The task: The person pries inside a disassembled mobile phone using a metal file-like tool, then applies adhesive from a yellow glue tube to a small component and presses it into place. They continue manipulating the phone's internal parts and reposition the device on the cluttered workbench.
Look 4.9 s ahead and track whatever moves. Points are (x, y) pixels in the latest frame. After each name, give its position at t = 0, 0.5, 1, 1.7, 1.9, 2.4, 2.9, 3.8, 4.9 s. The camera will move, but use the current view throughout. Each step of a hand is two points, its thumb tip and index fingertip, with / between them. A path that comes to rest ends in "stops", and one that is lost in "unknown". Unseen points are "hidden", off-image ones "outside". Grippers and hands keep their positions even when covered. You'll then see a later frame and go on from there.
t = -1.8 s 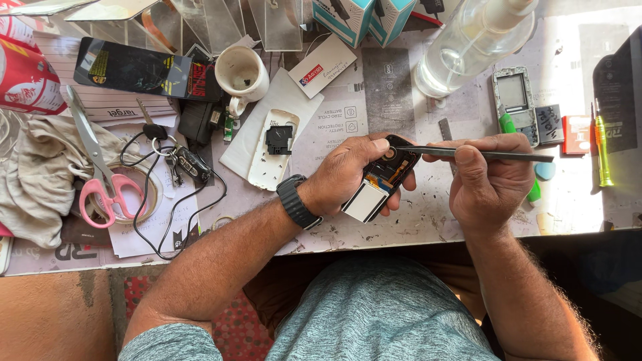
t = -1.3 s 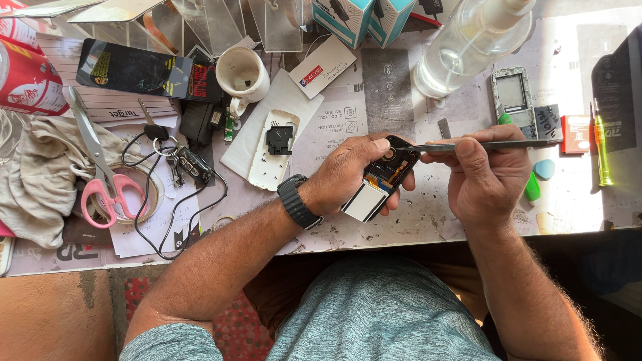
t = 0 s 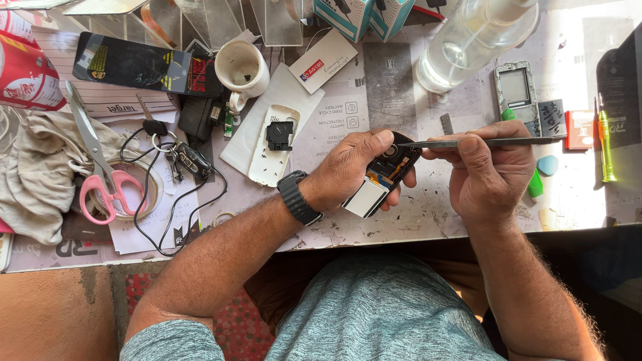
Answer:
disassembled black mobile phone: (382, 175) (382, 175) (383, 175) (386, 174) (387, 175) (387, 179) (385, 181) (381, 185) (374, 191)
long metal tweezers: (480, 142) (476, 148) (478, 144) (481, 154) (484, 158) (483, 149) (478, 150) (477, 160) (472, 166)
left hand: (383, 130)/(413, 156) (383, 131)/(412, 158) (385, 135)/(413, 158) (384, 137)/(416, 153) (388, 138)/(420, 148) (390, 141)/(423, 157) (388, 145)/(420, 164) (382, 150)/(415, 167) (375, 156)/(405, 170)
right hand: (473, 139)/(474, 139) (474, 143)/(479, 141) (472, 141)/(475, 137) (473, 151)/(478, 146) (474, 154)/(479, 149) (478, 143)/(477, 147) (475, 146)/(475, 148) (472, 158)/(470, 158) (460, 165)/(459, 165)

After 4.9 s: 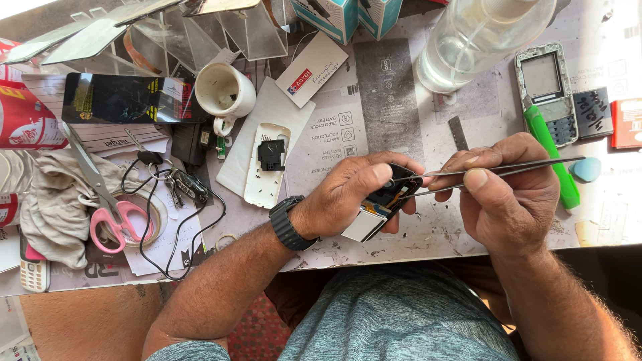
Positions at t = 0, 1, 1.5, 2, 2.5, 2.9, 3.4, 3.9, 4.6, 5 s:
left hand: (380, 167)/(418, 176) (383, 170)/(415, 181) (381, 169)/(411, 182) (376, 162)/(409, 188) (376, 163)/(409, 190) (377, 165)/(407, 192) (378, 163)/(409, 191) (375, 163)/(407, 192) (387, 174)/(408, 185) (385, 177)/(402, 181)
right hand: (481, 171)/(480, 171) (484, 170)/(486, 166) (475, 172)/(478, 169) (472, 173)/(472, 170) (472, 171)/(470, 169) (472, 169)/(471, 169) (470, 175)/(475, 169) (467, 179)/(472, 173) (479, 171)/(475, 167) (472, 179)/(471, 169)

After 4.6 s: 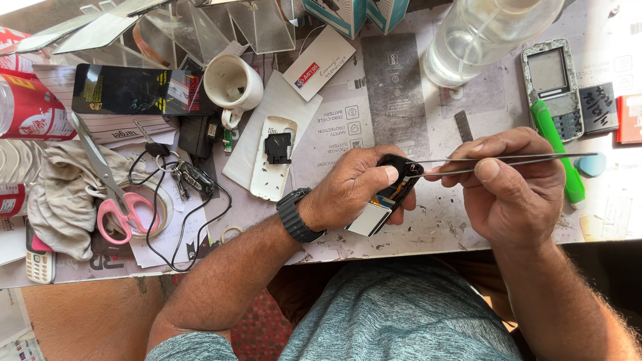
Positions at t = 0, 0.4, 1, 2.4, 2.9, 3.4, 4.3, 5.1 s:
disassembled black mobile phone: (386, 195) (383, 193) (383, 189) (392, 180) stops
long metal tweezers: (504, 161) (502, 161) (493, 187) (473, 193) (478, 182) (480, 177) stops
left hand: (392, 169)/(413, 181) (390, 173)/(406, 177) (379, 184)/(405, 162) (406, 189)/(407, 176) (413, 191)/(410, 182) (414, 192)/(411, 182) stops
right hand: (485, 166)/(480, 162) (477, 174)/(476, 163) (451, 184)/(468, 176) (436, 185)/(451, 180) (447, 181)/(461, 178) (449, 177)/(463, 174) (456, 177)/(468, 171) (455, 177)/(467, 172)

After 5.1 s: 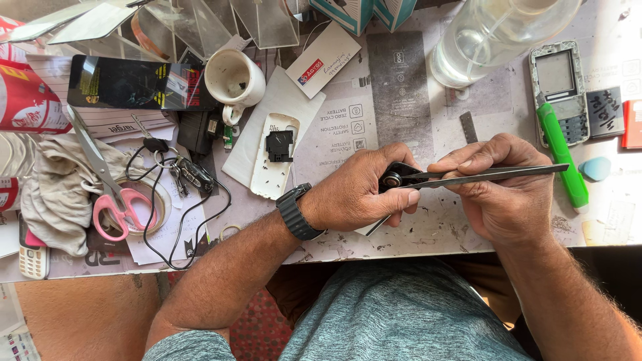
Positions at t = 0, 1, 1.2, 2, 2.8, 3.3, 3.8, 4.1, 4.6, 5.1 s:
disassembled black mobile phone: (395, 183) (390, 185) (389, 186) (382, 198) (371, 200) (380, 194) stops
long metal tweezers: (485, 175) (481, 196) (482, 193) (512, 172) (515, 167) (517, 162) stops
left hand: (418, 197)/(414, 184) (406, 195)/(410, 184) (401, 195)/(410, 184) (392, 200)/(409, 183) (378, 200)/(400, 190) (387, 194)/(408, 181) (389, 194)/(409, 180) (389, 194)/(409, 180) (390, 194)/(410, 180) (393, 189)/(408, 174)
right hand: (458, 179)/(470, 174) (441, 196)/(455, 187) (446, 190)/(461, 181) (490, 177)/(504, 165) (490, 167)/(504, 162) (492, 162)/(507, 159) stops

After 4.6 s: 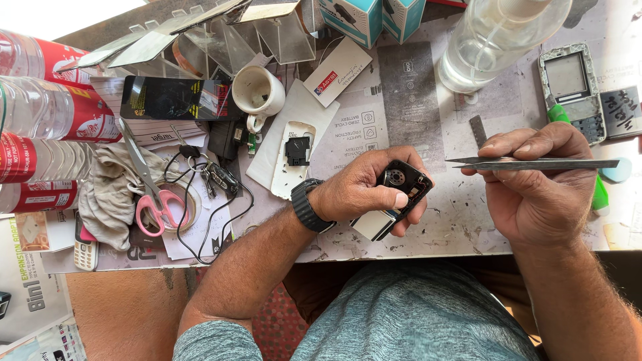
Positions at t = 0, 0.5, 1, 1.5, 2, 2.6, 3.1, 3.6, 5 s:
disassembled black mobile phone: (394, 199) (395, 196) (394, 197) (392, 197) (394, 190) (392, 191) (394, 186) (406, 172) (413, 168)
long metal tweezers: (533, 163) (532, 163) (532, 165) (532, 165) (532, 165) (532, 166) (535, 159) (558, 134) (483, 172)
left hand: (403, 199)/(423, 185) (406, 193)/(421, 179) (405, 195)/(423, 181) (401, 195)/(419, 181) (407, 189)/(416, 174) (390, 165)/(413, 169) (388, 151)/(432, 151) (408, 128)/(450, 124) (425, 142)/(449, 127)

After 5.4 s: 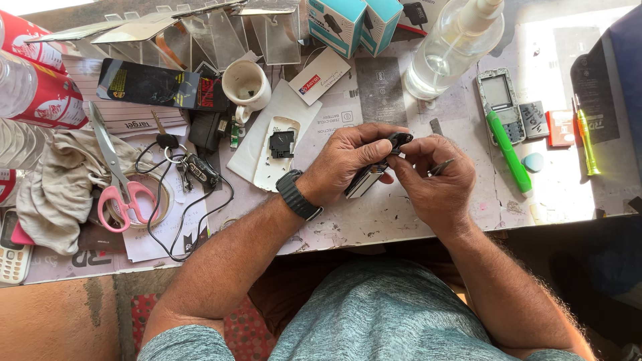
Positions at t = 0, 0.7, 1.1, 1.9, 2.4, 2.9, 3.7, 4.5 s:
long metal tweezers: (439, 167) (432, 177) (421, 195) (413, 219) (463, 203) (493, 167) (454, 158) (456, 152)
left hand: (385, 144)/(405, 135) (382, 140)/(404, 131) (382, 134)/(403, 134) (381, 132)/(405, 132) (382, 129)/(409, 141) (377, 125)/(405, 137) (383, 133)/(409, 140) (387, 138)/(408, 149)
right hand: (391, 159)/(404, 153) (388, 161)/(400, 157) (385, 168)/(397, 162) (393, 179)/(396, 175) (415, 167)/(424, 164) (459, 153)/(462, 144) (428, 154)/(427, 147) (435, 150)/(434, 147)

